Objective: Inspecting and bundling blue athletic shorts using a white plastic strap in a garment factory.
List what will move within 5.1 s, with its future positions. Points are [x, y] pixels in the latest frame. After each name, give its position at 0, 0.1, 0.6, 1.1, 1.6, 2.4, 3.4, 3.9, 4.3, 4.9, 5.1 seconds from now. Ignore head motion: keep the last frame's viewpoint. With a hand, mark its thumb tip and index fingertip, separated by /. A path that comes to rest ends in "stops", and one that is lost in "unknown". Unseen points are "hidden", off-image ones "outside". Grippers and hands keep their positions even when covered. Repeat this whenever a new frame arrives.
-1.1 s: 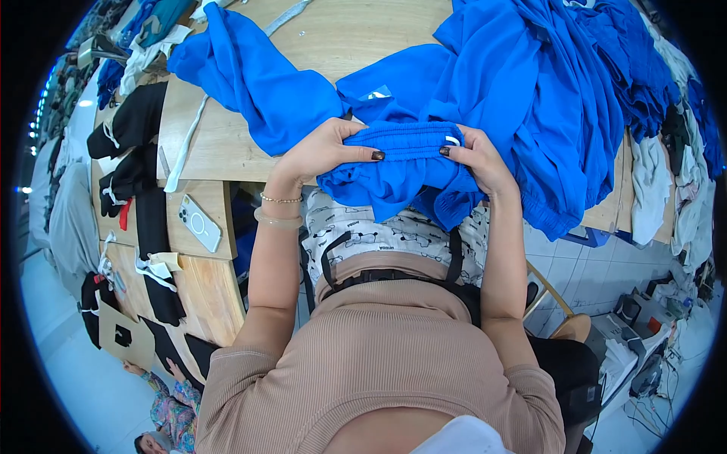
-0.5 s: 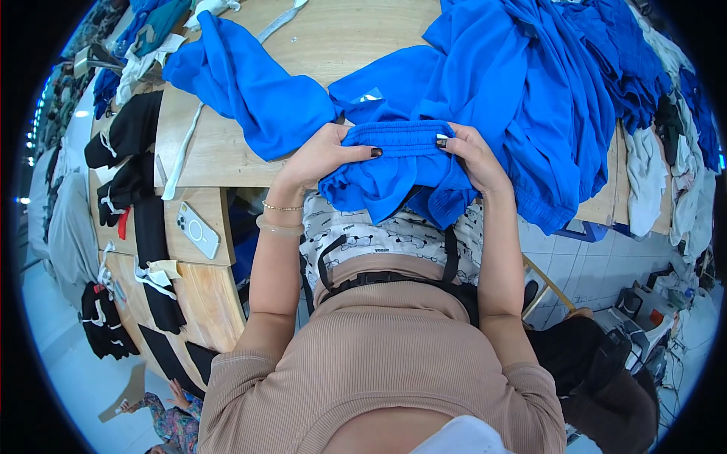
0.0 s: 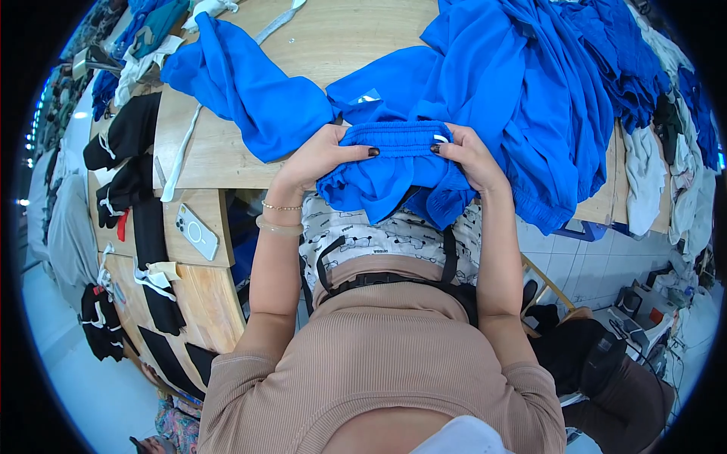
blue athletic pants with elastic waistband: [386, 157] [386, 156] [386, 158] [386, 158] [384, 137] [408, 139] [374, 150] [363, 156] [366, 149] [383, 142] [379, 142]
red-handled thread snips: hidden hidden hidden hidden hidden hidden hidden [488, 141] [460, 102] [482, 99] [478, 99]
left hand: [375, 153]/[375, 156] [375, 153]/[376, 155] [374, 154]/[378, 153] [374, 155]/[376, 154] [340, 135]/[346, 129] [370, 143]/[378, 129] [355, 146]/[362, 144] [326, 156]/[337, 148] [321, 159]/[332, 142] [337, 144]/[353, 123] [335, 145]/[353, 123]
right hand: [435, 151]/[417, 133] [434, 151]/[417, 133] [433, 150]/[416, 137] [432, 151]/[415, 140] [436, 134]/[436, 125] [455, 138]/[460, 118] [594, 192]/[595, 196] [495, 153]/[490, 97] [423, 128]/[425, 125] [452, 123]/[448, 113] [449, 124]/[441, 112]

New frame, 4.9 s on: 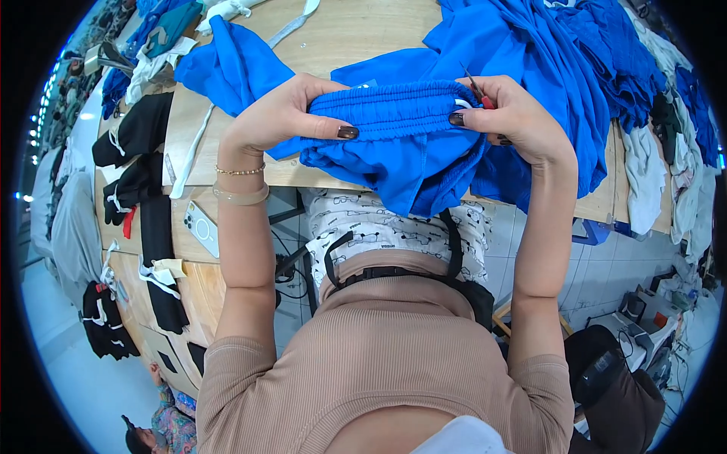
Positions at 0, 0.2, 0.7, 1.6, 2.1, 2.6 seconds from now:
blue athletic pants with elastic waistband: [392, 136] [389, 137] [389, 138] [389, 148] [390, 155] [390, 161]
red-handled thread snips: [483, 96] [479, 97] [478, 97] [467, 90] [468, 161] [459, 163]
left hand: [349, 137]/[364, 119] [348, 138]/[364, 119] [349, 140]/[367, 119] [425, 134]/[425, 123] [413, 128]/[412, 138] [416, 134]/[412, 145]
right hand: [455, 118]/[452, 111] [453, 120]/[446, 110] [454, 119]/[446, 110] [442, 117]/[443, 109] [468, 169]/[462, 167] [457, 174]/[456, 174]

